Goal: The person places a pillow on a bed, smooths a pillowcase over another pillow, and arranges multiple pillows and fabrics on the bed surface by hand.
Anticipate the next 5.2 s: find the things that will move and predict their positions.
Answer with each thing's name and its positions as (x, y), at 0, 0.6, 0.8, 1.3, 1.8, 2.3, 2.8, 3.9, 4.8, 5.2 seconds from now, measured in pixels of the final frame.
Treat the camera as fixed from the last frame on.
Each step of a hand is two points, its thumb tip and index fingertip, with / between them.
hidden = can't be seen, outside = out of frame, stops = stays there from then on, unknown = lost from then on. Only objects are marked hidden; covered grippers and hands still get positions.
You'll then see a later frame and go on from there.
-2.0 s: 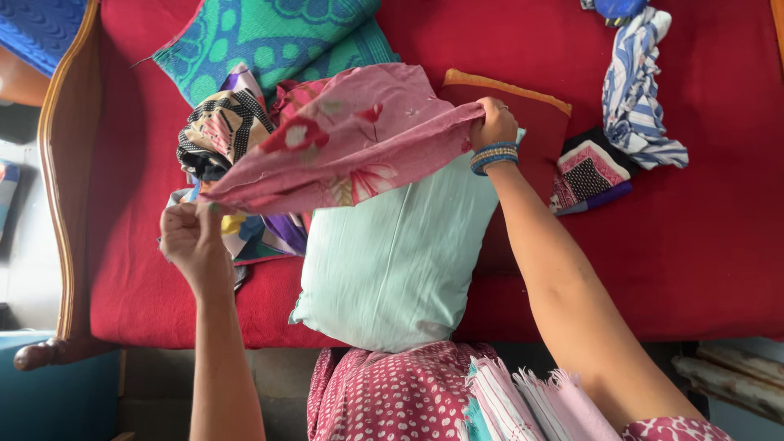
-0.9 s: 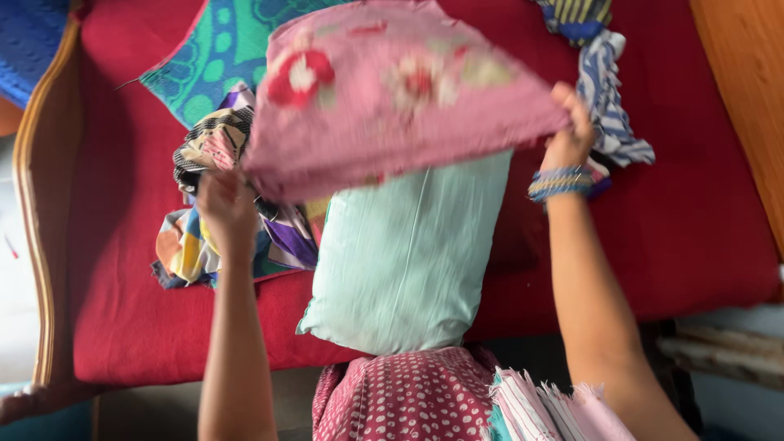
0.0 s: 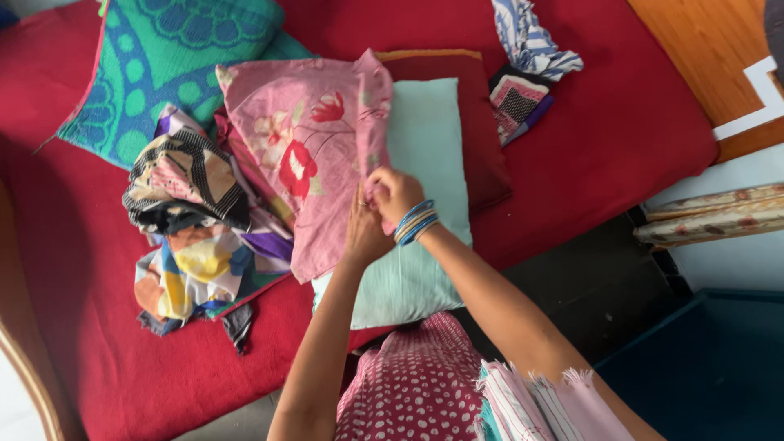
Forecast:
pink floral pillowcase: (321, 149) (375, 115) (379, 103) (386, 95) (362, 117) (378, 173) (298, 186) (298, 186) (327, 196) (318, 196)
mint green pillow: (414, 202) (424, 205) (421, 203) (424, 198) (509, 155) (576, 108) (424, 205) (462, 199) (520, 254) (504, 288)
left hand: (396, 226)/(391, 206) (403, 177)/(383, 173) (401, 173)/(380, 170) (391, 166)/(360, 148) (367, 165)/(339, 144) (462, 250)/(457, 238) (370, 322)/(362, 300) (349, 335)/(348, 313) (358, 243)/(355, 236) (341, 225)/(340, 223)
right hand: (376, 185)/(373, 181) (461, 180)/(486, 169) (464, 174)/(484, 175) (450, 162)/(457, 168) (528, 110)/(533, 111) (589, 117)/(604, 113) (484, 152)/(487, 137) (453, 214)/(454, 195) (607, 288)/(611, 263) (599, 297)/(590, 269)

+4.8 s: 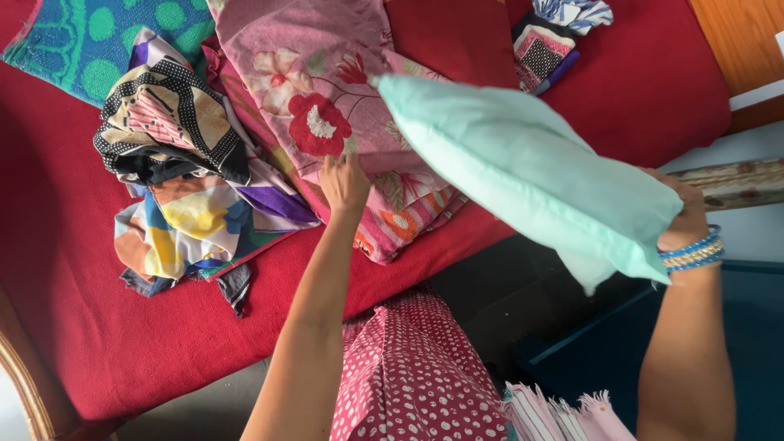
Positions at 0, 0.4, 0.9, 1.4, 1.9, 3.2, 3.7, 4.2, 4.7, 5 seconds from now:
pink floral pillowcase: (331, 92) (323, 88) (335, 76) (344, 77) (350, 66) (353, 50) (368, 65) (356, 67) (334, 61) (339, 68)
mint green pillow: (533, 172) (516, 205) (492, 203) (499, 192) (503, 204) (503, 163) (489, 174) (480, 186) (459, 179) (456, 188)
left hand: (358, 166)/(353, 158) (340, 142)/(338, 139) (327, 150)/(325, 147) (330, 171)/(328, 165) (343, 129)/(336, 130) (356, 133)/(356, 127) (415, 180)/(419, 172) (338, 148)/(336, 135) (334, 145)/(318, 114) (387, 155)/(385, 141)
right hand: (628, 197)/(633, 172) (621, 204)/(612, 178) (581, 212)/(570, 178) (585, 211)/(580, 174) (595, 225)/(591, 190) (478, 142)/(487, 130) (416, 157)/(425, 139) (403, 162)/(414, 135) (396, 156)/(393, 129) (361, 180)/(355, 156)

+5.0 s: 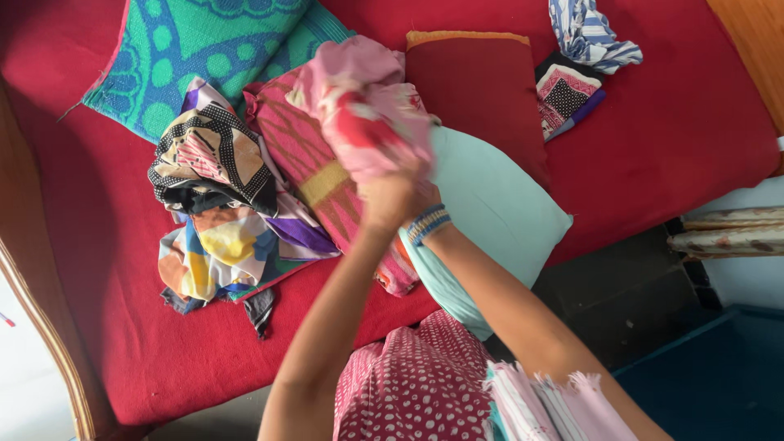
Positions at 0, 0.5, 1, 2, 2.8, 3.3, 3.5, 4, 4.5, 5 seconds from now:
pink floral pillowcase: (365, 110) (348, 114) (334, 118) (363, 30) (413, 163) (420, 147) (414, 149) (385, 131) (400, 119) (391, 127)
mint green pillow: (480, 214) (462, 197) (444, 194) (587, 75) (585, 203) (578, 210) (578, 207) (556, 196) (556, 170) (557, 175)
left hand: (411, 183)/(410, 169) (350, 202)/(339, 191) (360, 227)/(355, 230) (411, 110)/(381, 68) (519, 167)/(517, 169) (384, 167)/(373, 142) (323, 117)/(281, 106) (220, 130)/(210, 123) (363, 212)/(355, 207) (405, 223)/(387, 226)
right hand: (386, 206)/(381, 183) (378, 223)/(383, 202) (450, 137)/(482, 108) (503, 110)/(489, 103) (485, 178)/(485, 177) (483, 167)/(483, 164) (486, 172)/(486, 166) (483, 165)/(487, 154) (487, 135)/(500, 122) (476, 131)/(485, 124)

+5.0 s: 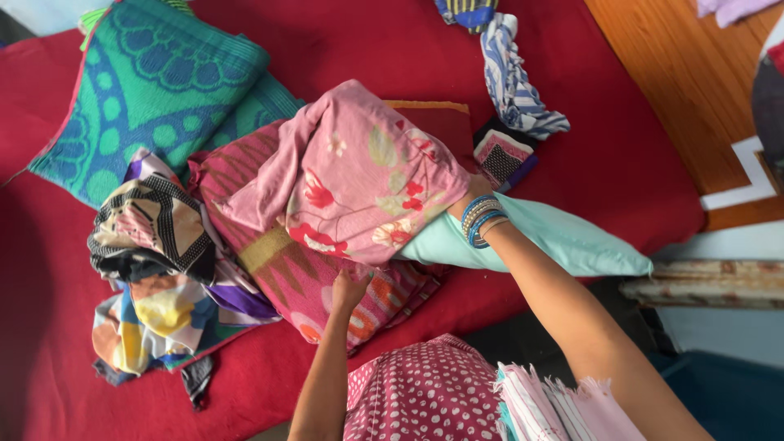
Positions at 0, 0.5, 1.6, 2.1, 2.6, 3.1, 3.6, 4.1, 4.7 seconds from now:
pink floral pillowcase: (358, 174) (340, 140) (326, 156) (318, 145) (333, 154) (313, 166) (316, 192) (311, 195) (298, 192)
mint green pillow: (514, 235) (494, 190) (477, 194) (474, 218) (478, 224) (459, 224) (449, 235) (441, 257) (478, 219)
left hand: (369, 267)/(352, 268) (312, 259)/(338, 243) (385, 224)/(351, 210) (362, 186)/(356, 177) (414, 189)/(421, 173) (354, 242)/(342, 234) (401, 287)/(391, 292) (383, 249)/(361, 222) (360, 173)/(361, 154)
right hand: (439, 186)/(448, 179) (469, 95)/(468, 87) (425, 199)/(416, 171) (408, 217)/(419, 159) (407, 197)/(381, 175) (389, 254)/(387, 235) (434, 181)/(457, 154) (411, 220)/(421, 207) (420, 224)/(402, 210)

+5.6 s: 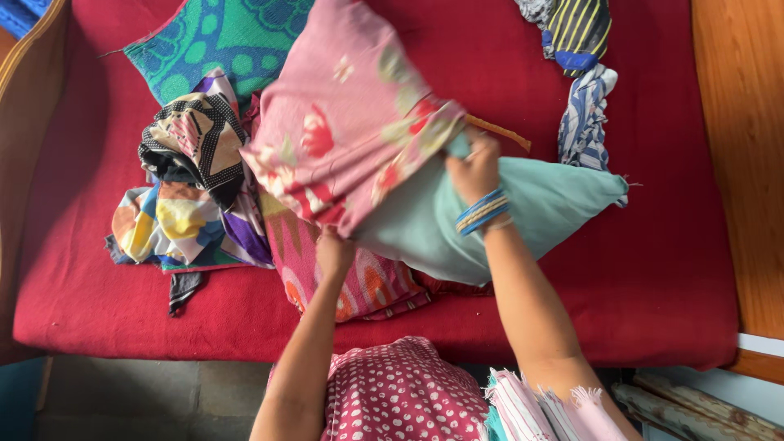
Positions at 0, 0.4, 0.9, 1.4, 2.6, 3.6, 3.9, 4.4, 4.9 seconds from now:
pink floral pillowcase: (345, 123) (336, 131) (339, 135) (349, 131) (334, 148) (287, 120) (304, 119) (317, 134) (342, 148)
mint green pillow: (478, 211) (456, 218) (464, 218) (449, 240) (400, 261) (437, 215) (453, 217) (466, 208) (455, 218)
left hand: (349, 240)/(337, 227) (348, 224)/(349, 224) (366, 245)/(363, 234) (373, 199)/(369, 195) (328, 279)/(322, 285) (333, 168)/(318, 119) (375, 169)/(378, 149) (360, 222)/(351, 199) (345, 246)/(348, 243)
right hand: (443, 147)/(445, 128) (403, 218)/(421, 188) (399, 246)/(393, 214) (416, 222)/(397, 194) (434, 212)/(465, 204) (392, 204)/(388, 200) (405, 197)/(400, 191) (410, 181)/(413, 173) (417, 235)/(429, 200)

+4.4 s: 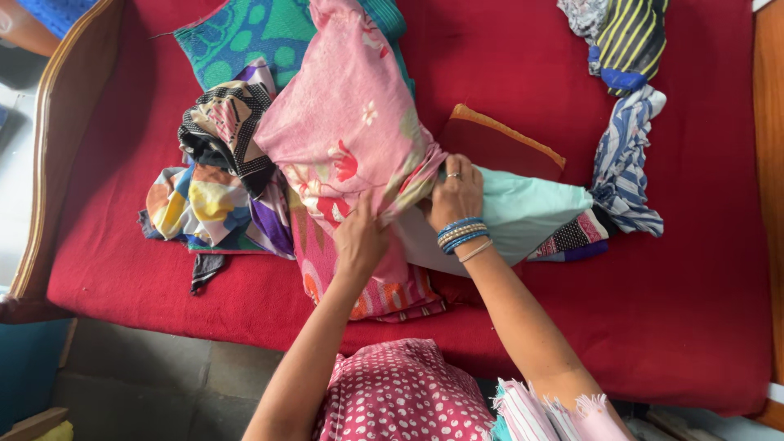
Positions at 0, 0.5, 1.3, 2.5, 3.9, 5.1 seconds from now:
pink floral pillowcase: (345, 129) (368, 144) (373, 153) (360, 158) (341, 151) (275, 164)
mint green pillow: (490, 214) (476, 223) (479, 227) (408, 273) (454, 242) (377, 242)
left hand: (380, 220)/(374, 197) (363, 243)/(366, 239) (376, 256)/(366, 257) (333, 276)/(329, 263) (432, 210)/(437, 199) (307, 266)/(305, 254)
right hand: (435, 183)/(438, 174) (436, 237)/(452, 203) (428, 262)/(422, 233) (369, 270)/(372, 255) (404, 208)/(412, 199) (299, 272)/(292, 260)

